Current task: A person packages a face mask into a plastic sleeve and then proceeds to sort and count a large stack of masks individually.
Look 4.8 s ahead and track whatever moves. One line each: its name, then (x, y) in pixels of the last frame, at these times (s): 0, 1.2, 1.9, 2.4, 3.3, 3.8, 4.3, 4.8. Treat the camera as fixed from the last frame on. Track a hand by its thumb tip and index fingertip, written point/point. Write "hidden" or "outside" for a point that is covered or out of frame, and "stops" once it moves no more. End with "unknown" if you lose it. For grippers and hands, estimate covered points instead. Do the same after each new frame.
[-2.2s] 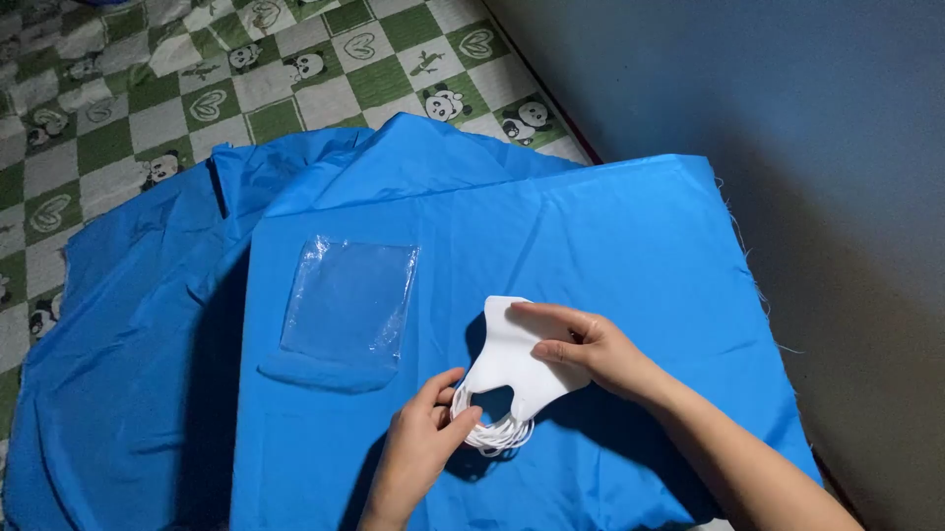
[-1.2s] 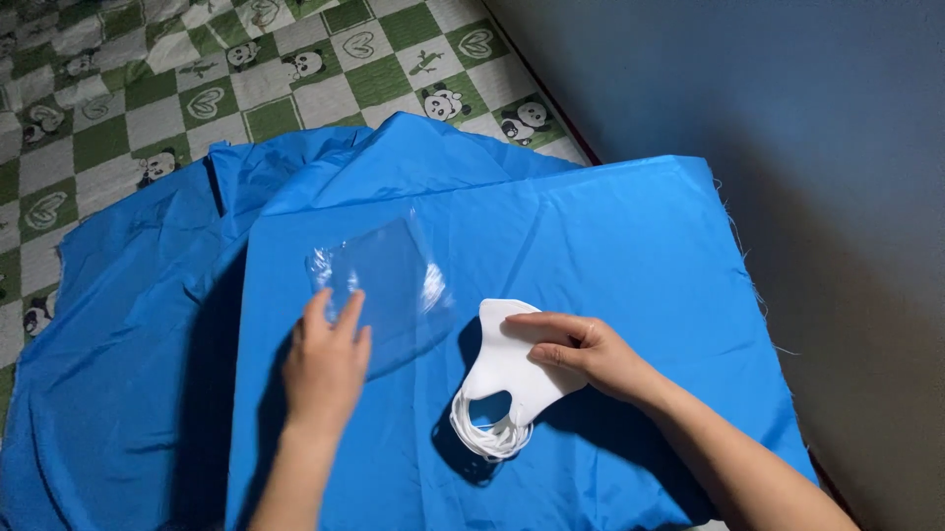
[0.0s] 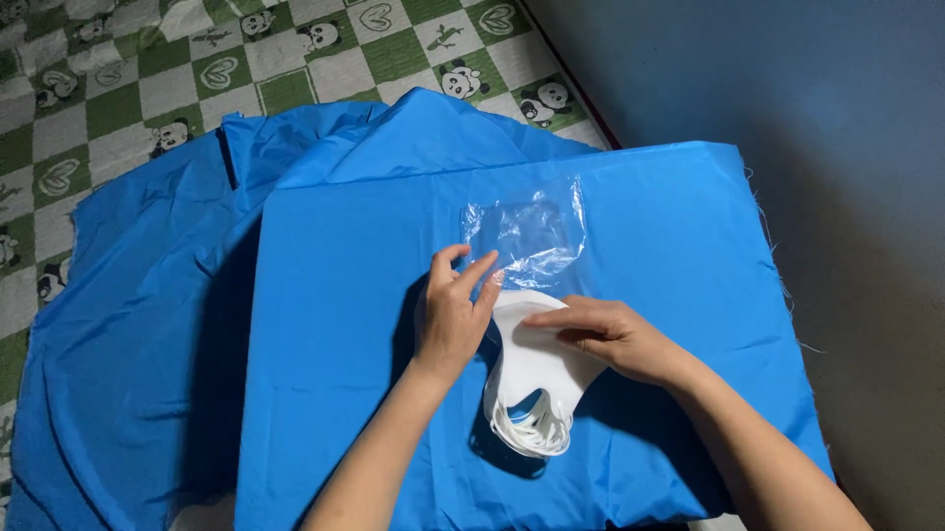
neat stack of white face masks: (536, 364) (530, 348) (514, 338) (516, 330) (527, 288) (522, 263) (507, 242) (511, 234)
clear plastic sleeve: (520, 243) (533, 250) (517, 249) (518, 249) (520, 245) (512, 241) (499, 240) (498, 248)
left hand: (494, 279)/(493, 254) (528, 315)/(508, 287) (513, 306)/(494, 292) (508, 300)/(494, 292) (482, 316)/(481, 269) (480, 321)/(458, 260) (491, 325)/(473, 254) (490, 330)/(466, 260)
right hand: (559, 339)/(529, 323) (550, 325)/(535, 290) (555, 342)/(519, 303) (555, 313)/(520, 291) (544, 291)/(524, 270) (530, 280)/(496, 252) (519, 273)/(489, 240) (532, 283)/(513, 236)

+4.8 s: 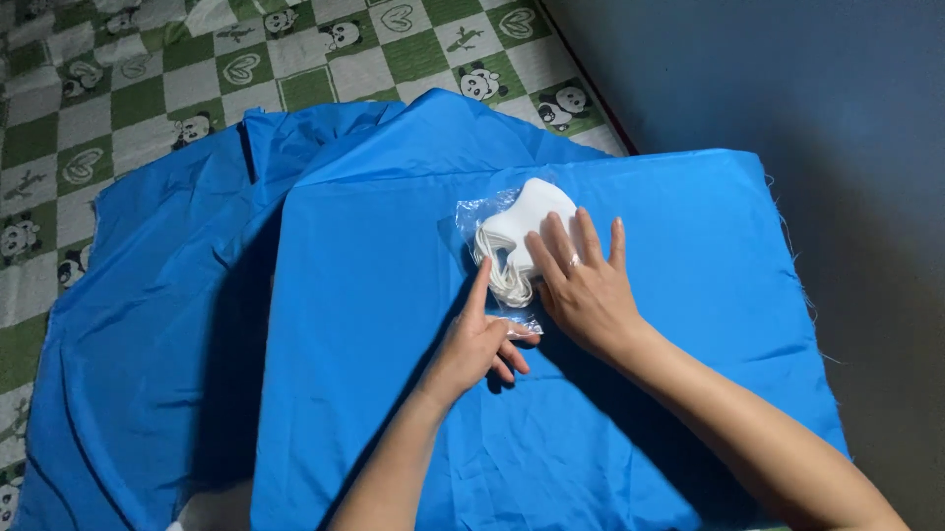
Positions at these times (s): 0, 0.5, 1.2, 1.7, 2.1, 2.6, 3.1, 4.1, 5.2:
neat stack of white face masks: (529, 233) (527, 248) (525, 251) (519, 252) (519, 253) (521, 255) (529, 259) (481, 317) hidden
clear plastic sleeve: (515, 246) (517, 254) (516, 260) (511, 262) (512, 264) (514, 265) (525, 260) (476, 319) hidden
left hand: (505, 328)/(484, 257) (513, 312)/(513, 258) (494, 297)/(494, 260) (481, 276)/(494, 260) (484, 299)/(491, 298) (514, 378)/(489, 317) (483, 284)/(464, 284) (454, 361)/(456, 310) (259, 423)/(249, 405)
right hand: (547, 283)/(530, 236) (535, 309)/(521, 267) (540, 337)/(517, 302) (551, 367)/(532, 329) (561, 363)/(542, 329) (584, 322)/(573, 316) (574, 281)/(583, 286) (544, 326)/(538, 358) (541, 331)/(526, 322)

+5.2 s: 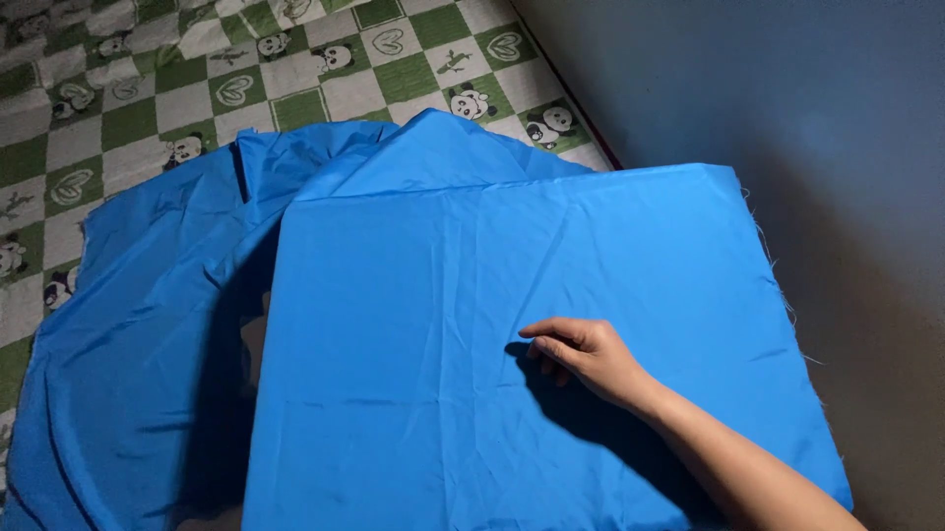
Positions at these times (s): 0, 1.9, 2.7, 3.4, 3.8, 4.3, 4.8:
clear plastic sleeve with flap: hidden hidden (531, 306) (546, 289) (568, 272) (390, 279) (387, 304)
large loose stack of white face masks: hidden hidden (546, 308) (562, 292) (547, 307) (631, 289) (656, 265)
right hand: (536, 342)/(521, 334) (534, 344)/(518, 331) (579, 304)/(576, 261) (603, 282)/(598, 248) (575, 320)/(577, 254) (653, 278)/(645, 241) (688, 261)/(709, 211)

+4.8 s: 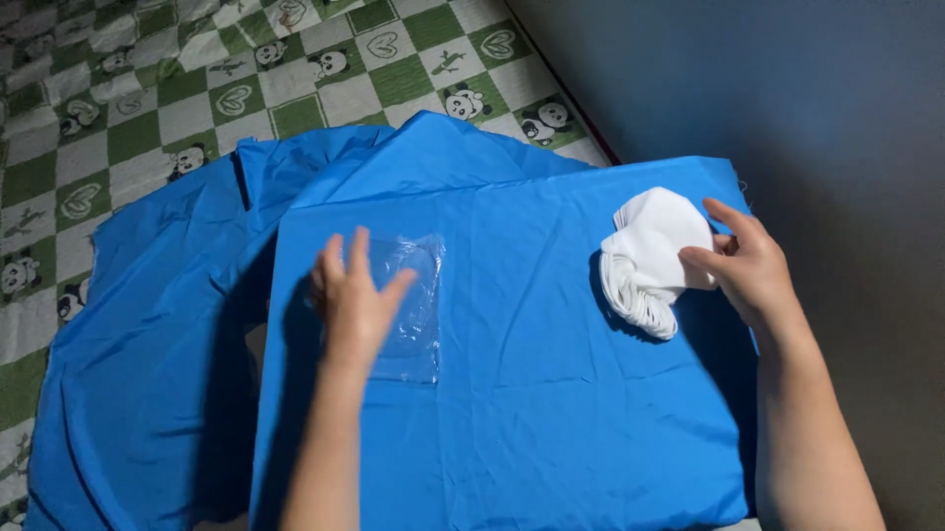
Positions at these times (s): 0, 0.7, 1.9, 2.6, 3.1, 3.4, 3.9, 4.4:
left hand: (410, 274)/(362, 231) (455, 316)/(433, 261) (521, 327)/(488, 262) (475, 309)/(484, 288) (475, 314)/(485, 294) (477, 315)/(483, 292) (484, 314)/(480, 285) (484, 312)/(479, 283)
right hand: (687, 254)/(707, 203) (694, 238)/(703, 204) (598, 282)/(590, 267) (591, 295)/(569, 279) (588, 293)/(564, 278) (644, 255)/(635, 230) (681, 252)/(708, 255) (677, 255)/(710, 213)

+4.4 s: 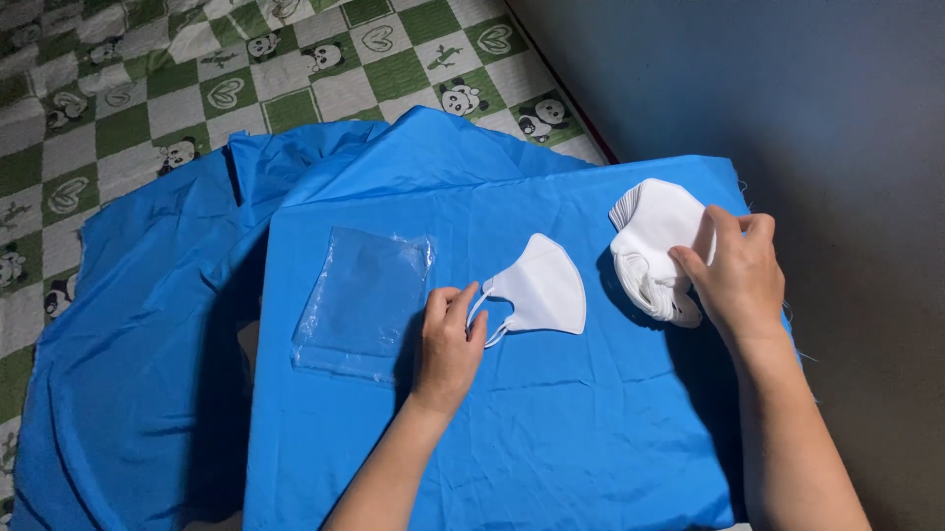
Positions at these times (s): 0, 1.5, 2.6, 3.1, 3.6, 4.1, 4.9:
single white face mask: hidden (650, 247) (540, 286) stops
left hand: (481, 311)/(476, 281) (505, 313)/(477, 271) (478, 317)/(481, 288) stops
right hand: (676, 254)/(710, 212) (707, 240)/(698, 235) (584, 287)/(571, 254) (583, 286)/(570, 262) (580, 289)/(569, 275) (586, 289)/(572, 273) (653, 256)/(650, 227)

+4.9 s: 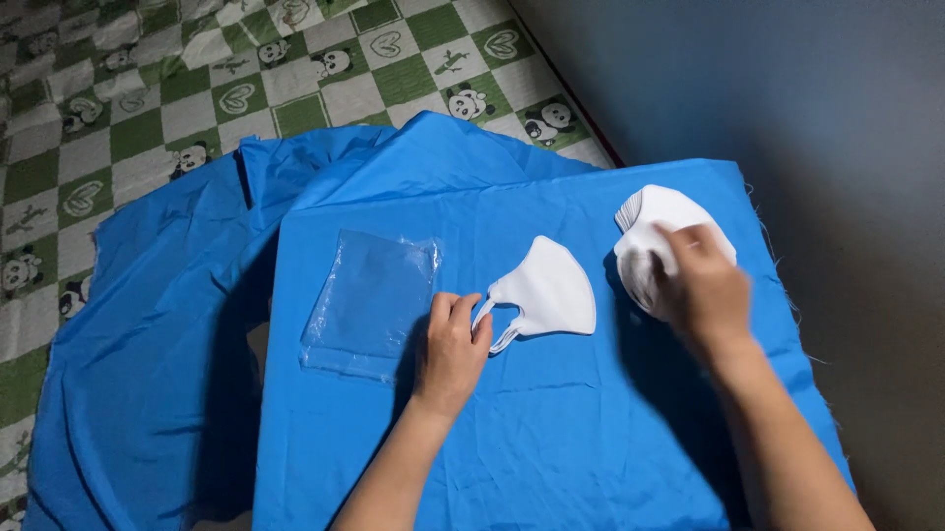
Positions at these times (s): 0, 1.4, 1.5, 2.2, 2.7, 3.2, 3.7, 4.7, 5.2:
single white face mask: hidden (673, 228) (672, 225) (556, 282) (545, 289) stops
left hand: (487, 316)/(478, 301) (489, 316)/(476, 287) (489, 316)/(475, 287) (497, 316)/(491, 278) (484, 317)/(486, 292) (485, 320)/(482, 295) (485, 323)/(484, 300) (491, 317)/(478, 290) (491, 317)/(476, 288)
right hand: (659, 260)/(655, 231) (690, 252)/(712, 214) (703, 247)/(713, 222) (601, 292)/(592, 265) (589, 298)/(577, 263) (591, 298)/(575, 270) (591, 297)/(573, 278) (689, 252)/(714, 227) (686, 253)/(714, 222)

